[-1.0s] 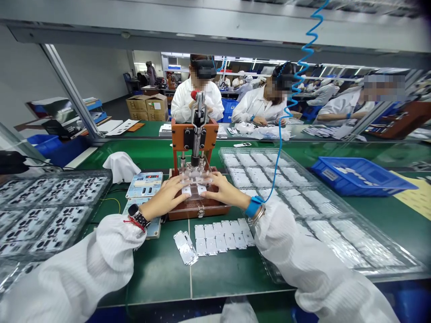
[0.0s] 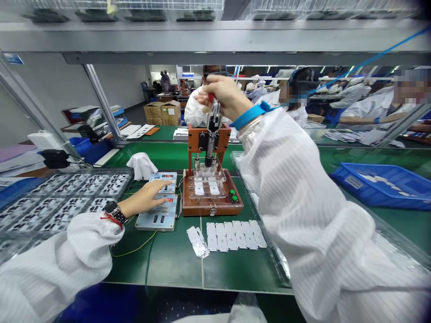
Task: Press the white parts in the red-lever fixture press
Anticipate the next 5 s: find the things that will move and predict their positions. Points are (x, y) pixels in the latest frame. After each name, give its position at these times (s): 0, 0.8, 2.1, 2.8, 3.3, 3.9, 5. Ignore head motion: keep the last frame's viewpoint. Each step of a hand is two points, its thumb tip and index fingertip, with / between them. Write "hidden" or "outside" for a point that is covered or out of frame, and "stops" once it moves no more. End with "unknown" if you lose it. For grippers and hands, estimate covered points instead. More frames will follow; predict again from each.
red-handled press lever: (211, 95) (216, 148) (216, 145) stops
left hand: (170, 197)/(174, 184) (166, 220)/(174, 189) (159, 221)/(163, 188) (151, 197)/(156, 188) (149, 195)/(153, 186) (148, 196)/(148, 186) (148, 197)/(153, 189)
right hand: (199, 75)/(197, 76) (216, 158)/(201, 165) (250, 197)/(243, 198) (252, 201)/(242, 199) (254, 202)/(245, 200) (258, 200)/(249, 199) (249, 181)/(244, 183)

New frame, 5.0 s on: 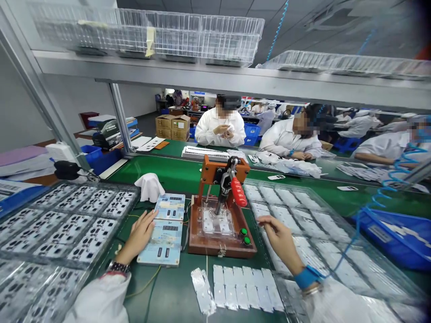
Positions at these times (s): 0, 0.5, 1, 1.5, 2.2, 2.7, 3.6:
red-handled press lever: (238, 192) (238, 192) (238, 192) (238, 192) (237, 192) (251, 179) (231, 138)
left hand: (152, 223)/(158, 213) (166, 208)/(167, 199) (168, 209)/(166, 199) stops
right hand: (264, 222)/(257, 223) (258, 231)/(250, 232) (256, 232)/(249, 231) (257, 233)/(248, 231) (232, 199)/(233, 178) (238, 180)/(239, 159) (223, 228)/(216, 223)

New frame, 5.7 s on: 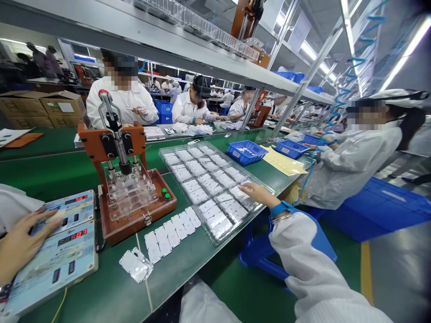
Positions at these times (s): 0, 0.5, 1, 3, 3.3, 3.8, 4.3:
flat white part: (132, 266) (132, 266) (132, 266) (132, 266) (132, 266) (132, 266) (119, 275)
right hand: (240, 188)/(241, 190) (240, 189)/(242, 192) (253, 198)/(244, 192) (237, 192)/(234, 189) (233, 200)/(226, 199) (209, 205)/(204, 206) (144, 282)/(127, 263)

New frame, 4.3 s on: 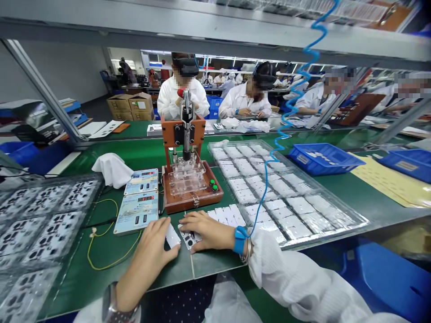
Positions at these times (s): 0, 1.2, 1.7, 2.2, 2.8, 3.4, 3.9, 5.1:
red-handled press lever: (181, 92) (181, 92) (181, 92) (181, 92) (181, 92) (181, 92) (181, 95) (194, 139)
flat white part: (172, 237) (181, 181) stops
flat white part: (189, 238) (197, 179) stops
left hand: (174, 242)/(175, 218) (183, 187)/(180, 171) unknown
right hand: (190, 251)/(178, 231) (195, 181)/(196, 177) (199, 186)/(192, 174) (195, 186)/(190, 175) (195, 185)/(193, 180) (198, 180)/(188, 176) (177, 78)/(177, 80) (207, 160)/(198, 157)

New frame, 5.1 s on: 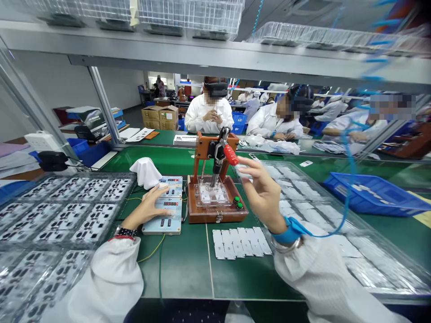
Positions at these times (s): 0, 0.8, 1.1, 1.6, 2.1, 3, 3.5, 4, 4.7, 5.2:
left hand: (172, 212)/(171, 190) (177, 211)/(176, 192) (176, 212)/(174, 188) (170, 225)/(169, 191) (169, 225)/(168, 193) (158, 189)/(158, 186) (139, 194)/(139, 183) (148, 196)/(152, 195) stops
right hand: (244, 178)/(236, 173) (258, 196)/(253, 196) (257, 196)/(253, 198) (257, 196)/(252, 195) (254, 198)/(248, 196) (252, 200)/(246, 198) (251, 201)/(246, 199) (251, 201)/(245, 200) (251, 201)/(247, 196) (252, 201)/(248, 196)

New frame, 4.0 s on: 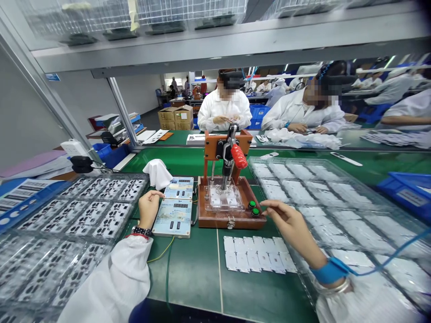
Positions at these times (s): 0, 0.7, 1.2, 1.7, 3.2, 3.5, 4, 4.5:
red-handled press lever: (239, 157) (239, 157) (239, 157) (239, 157) (246, 135) (239, 94) (229, 110) (229, 110)
left hand: (157, 198)/(162, 196) (157, 196)/(162, 191) (157, 196)/(161, 194) (156, 198)/(159, 193) (156, 192)/(159, 193) (157, 192)/(160, 191) (150, 185)/(160, 189) (150, 185)/(161, 188)
right hand: (268, 208)/(261, 205) (268, 207)/(264, 201) (269, 207)/(265, 201) (269, 207)/(264, 201) (241, 140)/(241, 126) (229, 83)/(233, 83) (238, 184)/(234, 185) (219, 204)/(213, 193)

